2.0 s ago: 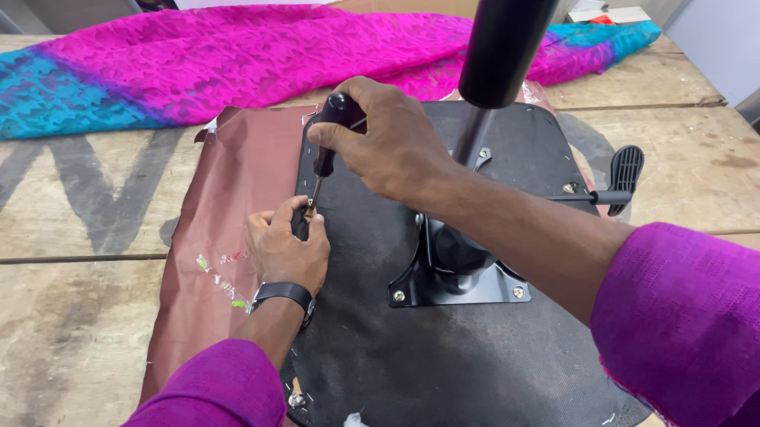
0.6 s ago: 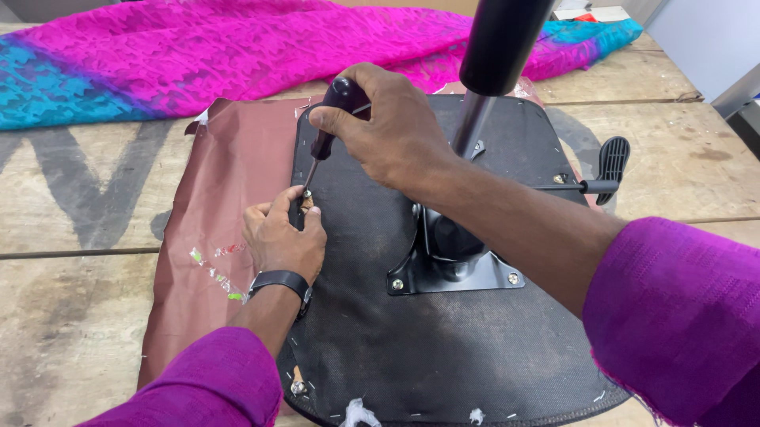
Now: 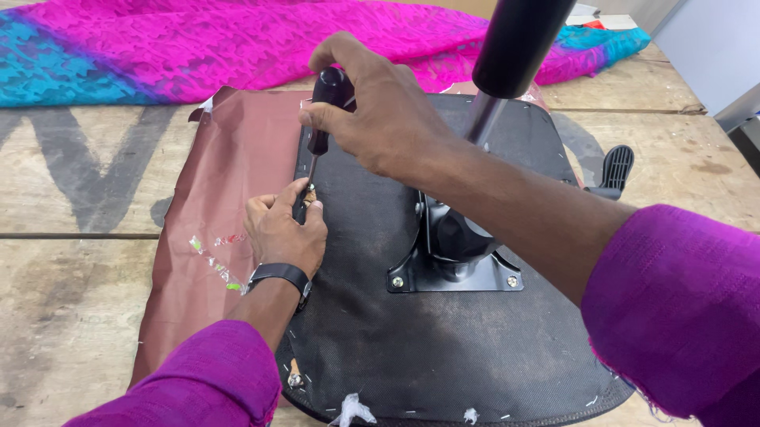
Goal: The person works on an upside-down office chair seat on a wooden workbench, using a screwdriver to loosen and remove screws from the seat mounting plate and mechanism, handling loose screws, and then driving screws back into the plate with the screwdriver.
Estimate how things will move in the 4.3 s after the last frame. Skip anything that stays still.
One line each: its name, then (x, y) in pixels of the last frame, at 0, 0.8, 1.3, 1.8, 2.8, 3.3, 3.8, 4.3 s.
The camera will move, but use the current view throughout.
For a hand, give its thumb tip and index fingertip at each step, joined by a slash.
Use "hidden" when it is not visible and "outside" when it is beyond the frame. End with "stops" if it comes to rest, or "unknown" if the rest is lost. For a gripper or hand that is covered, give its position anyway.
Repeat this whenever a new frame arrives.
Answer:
black-handled screwdriver: (322, 123) (320, 139) (322, 126) (337, 127) (327, 129) (335, 137) (332, 125) (321, 123)
left hand: (318, 206)/(305, 183) (323, 173)/(310, 170) (320, 164)/(310, 132) (339, 160)/(342, 138) (331, 161)/(330, 143) (345, 164)/(339, 147) (334, 150)/(322, 131) (330, 154)/(340, 132)
right hand: (296, 108)/(316, 74) (291, 89)/(316, 96) (310, 106)/(340, 118) (338, 129)/(322, 95) (334, 120)/(331, 101) (324, 107)/(360, 131) (320, 104)/(354, 130) (347, 125)/(321, 105)

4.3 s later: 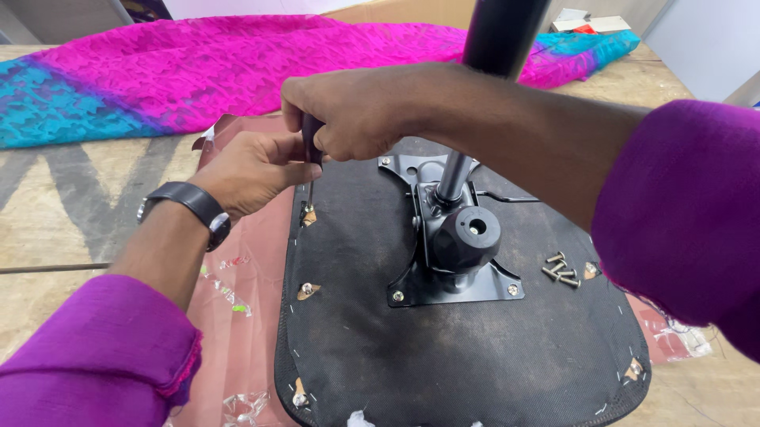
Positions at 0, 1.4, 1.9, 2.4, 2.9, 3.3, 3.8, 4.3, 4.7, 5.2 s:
black-handled screwdriver: (312, 144) (321, 155) (318, 146) (313, 151) (326, 149) (310, 146) (307, 142) (310, 148) (296, 143) (293, 147)
left hand: (322, 173)/(332, 150) (334, 183)/(325, 166) (325, 182)/(329, 161) (337, 178)/(323, 163) (330, 178)/(335, 163) (326, 179)/(331, 163) (328, 175)/(321, 159) (324, 178)/(328, 161) (316, 177)/(306, 158) (313, 178)/(303, 175)
right hand: (337, 144)/(311, 127) (295, 136)/(360, 165) (329, 155)/(331, 124) (307, 144)/(350, 167) (325, 166)/(315, 119) (317, 166)/(326, 133) (321, 158)/(352, 155) (318, 170)/(303, 127) (300, 159)/(314, 125) (285, 148)/(309, 136)

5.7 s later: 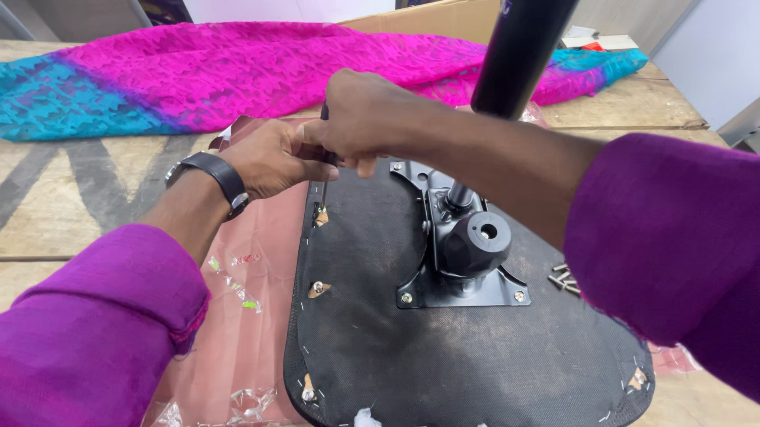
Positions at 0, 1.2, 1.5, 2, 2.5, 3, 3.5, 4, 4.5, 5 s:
black-handled screwdriver: (329, 148) (339, 157) (340, 160) (338, 148) (323, 145) (342, 162) (306, 150) (294, 148) (294, 149) (298, 164)
left hand: (332, 177)/(348, 157) (346, 180)/(345, 170) (354, 180)/(345, 162) (342, 186)/(334, 170) (340, 178)/(333, 165) (359, 176)/(344, 165) (323, 177)/(318, 176) (317, 176)/(322, 175) (310, 179)/(307, 191) (325, 177)/(318, 172)
right hand: (311, 136)/(353, 154) (343, 138)/(374, 158) (331, 143)/(375, 160) (339, 157)/(354, 132) (314, 164)/(357, 157) (336, 149)/(368, 160) (310, 169)/(319, 129) (307, 158)/(321, 137) (288, 164)/(308, 131) (279, 150)/(318, 149)

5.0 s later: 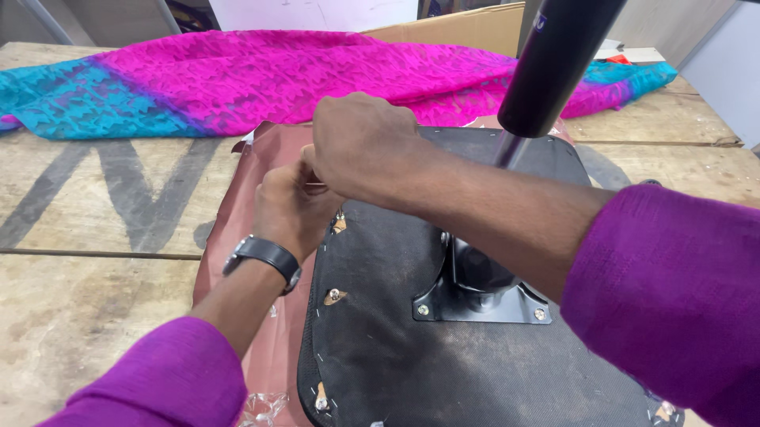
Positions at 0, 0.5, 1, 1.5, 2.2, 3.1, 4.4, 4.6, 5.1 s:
black-handled screwdriver: (321, 170) (338, 159) (319, 158) (323, 161) (331, 164) (314, 155) (324, 150) (327, 138) (333, 162)
left hand: (346, 183)/(339, 178) (351, 186)/(342, 172) (339, 189)/(337, 177) (345, 184)/(342, 182) (351, 185)/(358, 178) (335, 190)/(330, 194) (344, 170)/(336, 164) (345, 172)/(339, 168) (336, 183)/(342, 181)
right hand: (304, 156)/(342, 156) (353, 173)/(371, 164) (345, 161)/(355, 163) (340, 166)/(348, 161) (328, 165)/(343, 165) (314, 172)/(331, 137) (325, 171)/(320, 129) (322, 149)/(332, 104) (320, 144)/(341, 104)

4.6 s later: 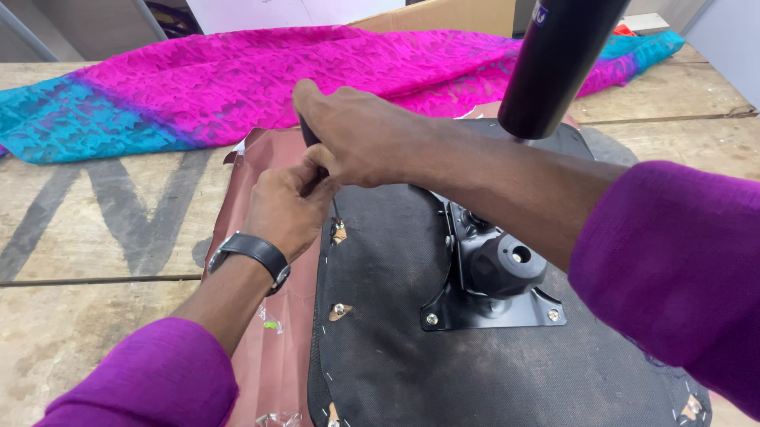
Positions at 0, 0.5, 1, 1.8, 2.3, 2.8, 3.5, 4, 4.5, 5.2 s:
black-handled screwdriver: (313, 148) (322, 172) (303, 173) (282, 167) (298, 168) (301, 172) (305, 153) (303, 148) (313, 150) (318, 166)
left hand: (335, 182)/(330, 178) (328, 192)/(334, 190) (314, 194)/(315, 192) (318, 194)/(317, 194) (319, 189)/(310, 198) (316, 189)/(318, 194) (325, 196)/(333, 183) (327, 177)/(316, 171) (330, 180)/(323, 194) (328, 182)/(317, 182)
right hand: (308, 161)/(315, 114) (306, 156)/(325, 112) (297, 171)/(312, 124) (293, 197)/(288, 138) (301, 185)/(308, 125) (311, 169)/(319, 118) (307, 171)/(297, 127) (301, 164)/(312, 124) (318, 157)/(323, 112) (307, 134)/(333, 137)

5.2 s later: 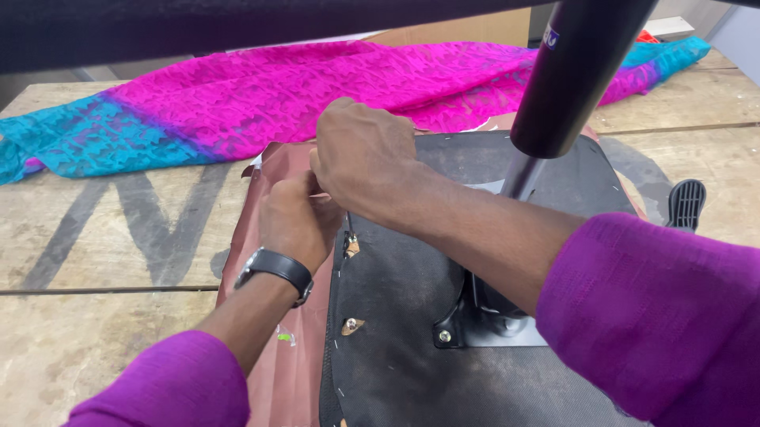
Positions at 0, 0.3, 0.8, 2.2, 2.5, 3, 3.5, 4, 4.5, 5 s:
black-handled screwdriver: (329, 180) (314, 177) (303, 174) (315, 185) (351, 168) (407, 181) (392, 178) (358, 188) (378, 173) (352, 185)
left hand: (339, 196)/(328, 196) (331, 200)/(324, 204) (335, 199)/(324, 212) (337, 221)/(340, 218) (354, 239)/(351, 241) (354, 240)/(346, 236) (353, 238)/(341, 242) (356, 239)/(347, 241) (355, 261)/(347, 257) (359, 246)/(352, 243)
right hand: (319, 150)/(343, 152) (291, 169)/(322, 149) (293, 188)/(306, 153) (297, 170)/(329, 143) (330, 160)/(367, 145) (391, 181)/(425, 163) (377, 189)/(402, 159) (357, 206)/(372, 172) (363, 181)/(386, 165) (343, 191)/(352, 156)

